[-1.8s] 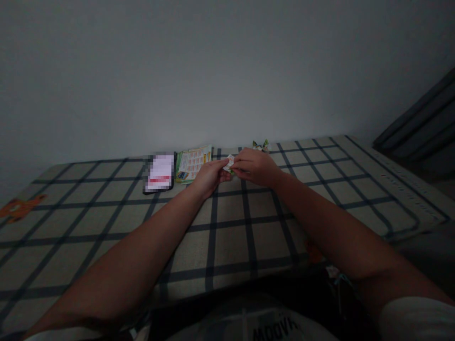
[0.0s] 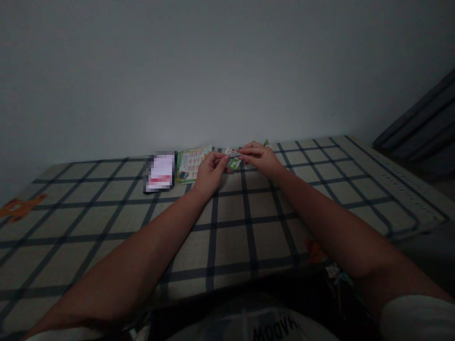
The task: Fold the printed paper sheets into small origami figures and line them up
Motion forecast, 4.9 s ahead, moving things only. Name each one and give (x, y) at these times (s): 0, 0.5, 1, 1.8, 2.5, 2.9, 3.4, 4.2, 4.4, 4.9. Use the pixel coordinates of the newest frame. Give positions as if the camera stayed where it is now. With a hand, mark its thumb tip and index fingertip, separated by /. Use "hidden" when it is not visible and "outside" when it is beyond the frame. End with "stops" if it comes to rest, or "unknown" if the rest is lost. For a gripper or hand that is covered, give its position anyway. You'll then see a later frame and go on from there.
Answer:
folded green and white printed paper: (232, 159) (232, 157) (233, 160) (235, 161) (237, 164) (238, 168) (236, 171) (236, 165) stops
left hand: (231, 158)/(227, 160) (230, 156)/(225, 160) (234, 159)/(228, 163) (235, 161)/(230, 164) (234, 162)/(235, 156) (235, 163)/(234, 166) (233, 166)/(229, 172) stops
right hand: (238, 159)/(236, 156) (238, 158)/(238, 157) (237, 161)/(237, 157) (236, 158)/(238, 158) (235, 160)/(237, 158) (236, 161)/(234, 150) (237, 164)/(239, 166) (239, 157)/(240, 158) stops

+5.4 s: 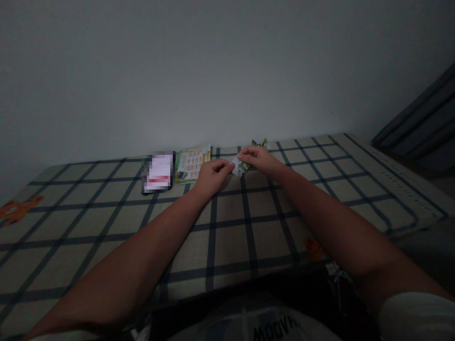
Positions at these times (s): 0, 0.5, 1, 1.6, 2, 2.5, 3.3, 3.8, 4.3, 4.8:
folded green and white printed paper: (239, 166) (236, 157) (235, 154) (234, 154) (229, 163) (230, 164) (233, 161) (236, 163) (237, 163) (236, 155)
left hand: (234, 166)/(232, 173) (232, 160)/(234, 165) (230, 157)/(231, 164) (235, 159)/(235, 164) (221, 149)/(231, 158) (231, 159)/(231, 156) (235, 162)/(234, 151) (240, 166)/(234, 147) (238, 163)/(230, 144) (234, 160)/(231, 159)
right hand: (236, 160)/(239, 163) (234, 161)/(236, 163) (232, 165)/(237, 171) (235, 156)/(244, 161) (238, 164)/(234, 164) (234, 170)/(228, 169) (234, 165)/(237, 165) (235, 162)/(244, 163) (235, 160)/(240, 159) (237, 152)/(242, 152)

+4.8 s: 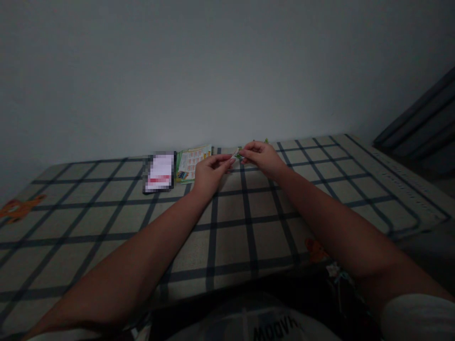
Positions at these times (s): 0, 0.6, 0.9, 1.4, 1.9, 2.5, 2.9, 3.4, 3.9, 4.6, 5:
folded green and white printed paper: (237, 155) (237, 155) (236, 154) (236, 154) (238, 150) (237, 150) (239, 150) (238, 151) (238, 151) (235, 170) (232, 164)
left hand: (235, 160)/(232, 159) (238, 162)/(232, 156) (237, 161)/(234, 168) (234, 158)/(234, 162) (235, 159)/(237, 160) (232, 157)/(234, 159) (235, 159)/(235, 159) (234, 156)/(234, 161) (233, 156)/(234, 161) (237, 161)/(235, 168) (232, 158)/(232, 161)
right hand: (238, 152)/(243, 153) (240, 153)/(245, 152) (238, 156)/(242, 151) (239, 153)/(243, 154) (242, 148)/(247, 150) (243, 148)/(248, 150) (242, 147)/(249, 149) (243, 149)/(248, 150) (242, 148)/(249, 150) (237, 166)/(241, 164) (235, 158)/(239, 161)

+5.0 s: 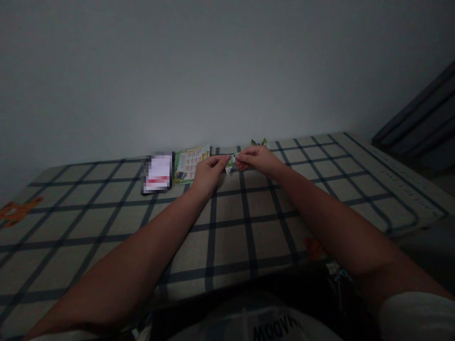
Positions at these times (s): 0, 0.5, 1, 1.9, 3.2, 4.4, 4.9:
left hand: (230, 157)/(231, 160) (233, 160)/(234, 165) (232, 160)/(233, 168) (233, 159)/(234, 161) (237, 164)/(232, 157) (233, 159)/(230, 156) (236, 164)/(227, 148)

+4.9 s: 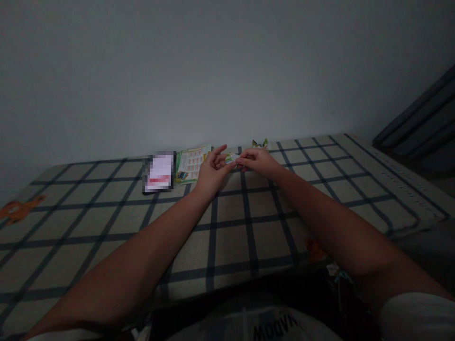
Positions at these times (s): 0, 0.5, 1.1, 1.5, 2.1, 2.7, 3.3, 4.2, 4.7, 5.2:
left hand: (237, 165)/(228, 148) (237, 161)/(233, 163) (233, 157)/(232, 160) (232, 157)/(233, 161) (232, 158)/(230, 157) (235, 159)/(233, 161) (230, 159)/(231, 159) (229, 157)/(230, 158) (220, 151)/(217, 151) (230, 156)/(222, 144)
right hand: (235, 162)/(238, 164) (234, 165)/(238, 169) (234, 169)/(241, 175) (234, 168)/(242, 177) (235, 163)/(243, 173) (235, 161)/(245, 171) (233, 164)/(244, 173) (237, 152)/(238, 154) (242, 141)/(244, 146) (241, 150)/(239, 150)

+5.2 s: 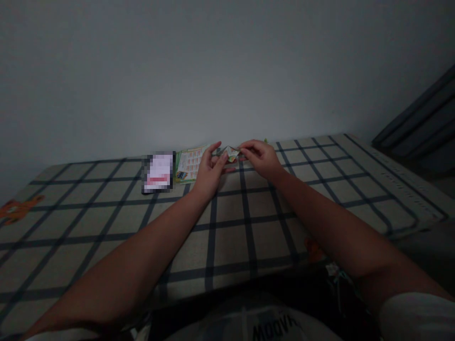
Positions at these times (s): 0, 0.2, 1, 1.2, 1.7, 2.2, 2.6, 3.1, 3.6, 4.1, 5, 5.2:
left hand: (230, 156)/(222, 144) (231, 158)/(223, 145) (228, 156)/(229, 157) (233, 159)/(231, 157) (235, 160)/(225, 169) (233, 159)/(226, 169) (235, 159)/(229, 167) (233, 158)/(226, 167) (234, 160)/(229, 166) (236, 163)/(235, 170) (236, 164)/(235, 168) (235, 161)/(235, 164)
right hand: (241, 150)/(239, 151) (241, 155)/(237, 152) (236, 165)/(234, 163) (236, 162)/(235, 163) (236, 159)/(235, 160) (235, 160)/(236, 162) (235, 157)/(236, 160) (233, 162)/(238, 164) (235, 163)/(242, 167) (236, 161)/(244, 166) (235, 161)/(241, 166) (236, 164)/(237, 165)

